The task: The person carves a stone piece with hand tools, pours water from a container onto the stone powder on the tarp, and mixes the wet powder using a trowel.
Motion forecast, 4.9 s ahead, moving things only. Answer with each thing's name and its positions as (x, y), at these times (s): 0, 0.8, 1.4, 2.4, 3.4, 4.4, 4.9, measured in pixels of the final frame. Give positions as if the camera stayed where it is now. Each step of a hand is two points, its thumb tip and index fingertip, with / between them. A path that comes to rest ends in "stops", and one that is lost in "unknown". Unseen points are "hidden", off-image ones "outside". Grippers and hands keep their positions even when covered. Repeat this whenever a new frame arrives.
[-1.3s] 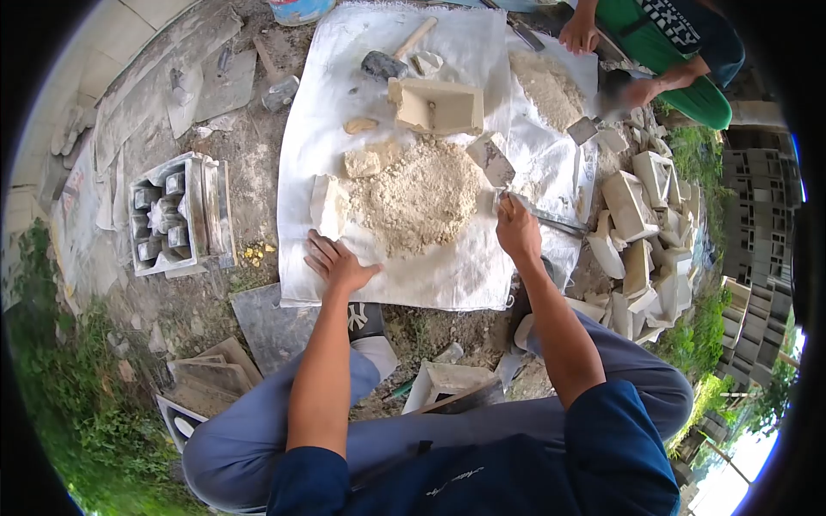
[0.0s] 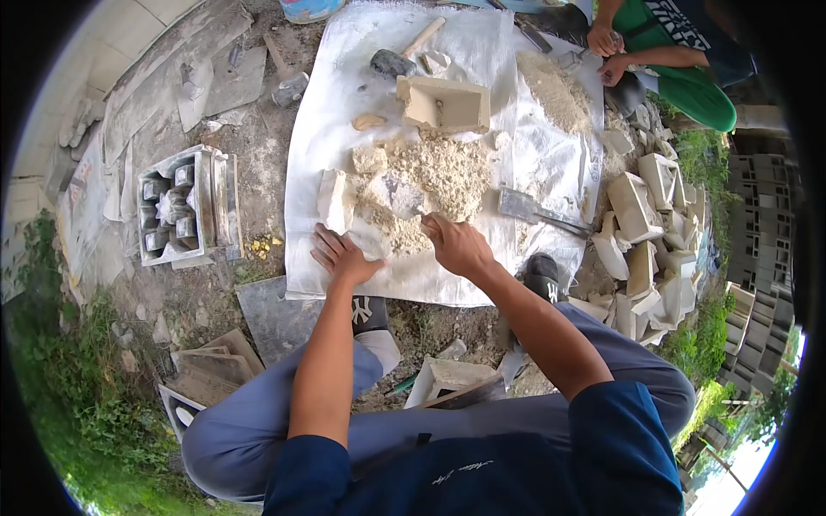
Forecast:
metal trowel with wooden handle: (403, 201) (435, 213) (427, 195) (505, 182) (475, 221) (446, 161) (412, 128)
right hand: (433, 229)/(436, 224) (452, 226)/(457, 229) (442, 217)/(448, 222) (503, 209)/(505, 214) (459, 237)/(461, 247) (463, 192)/(466, 178) (447, 155)/(439, 132)

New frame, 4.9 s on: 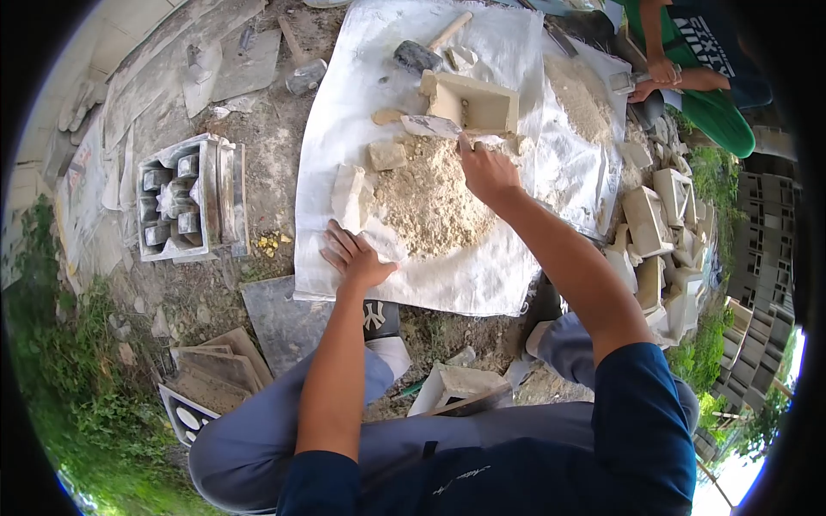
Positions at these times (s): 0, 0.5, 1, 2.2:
metal trowel with wooden handle: (438, 128) (465, 186) (449, 204) (464, 212)
right hand: (473, 160)/(466, 135) (490, 224)/(484, 198) (478, 236)/(475, 213) (484, 222)/(499, 229)

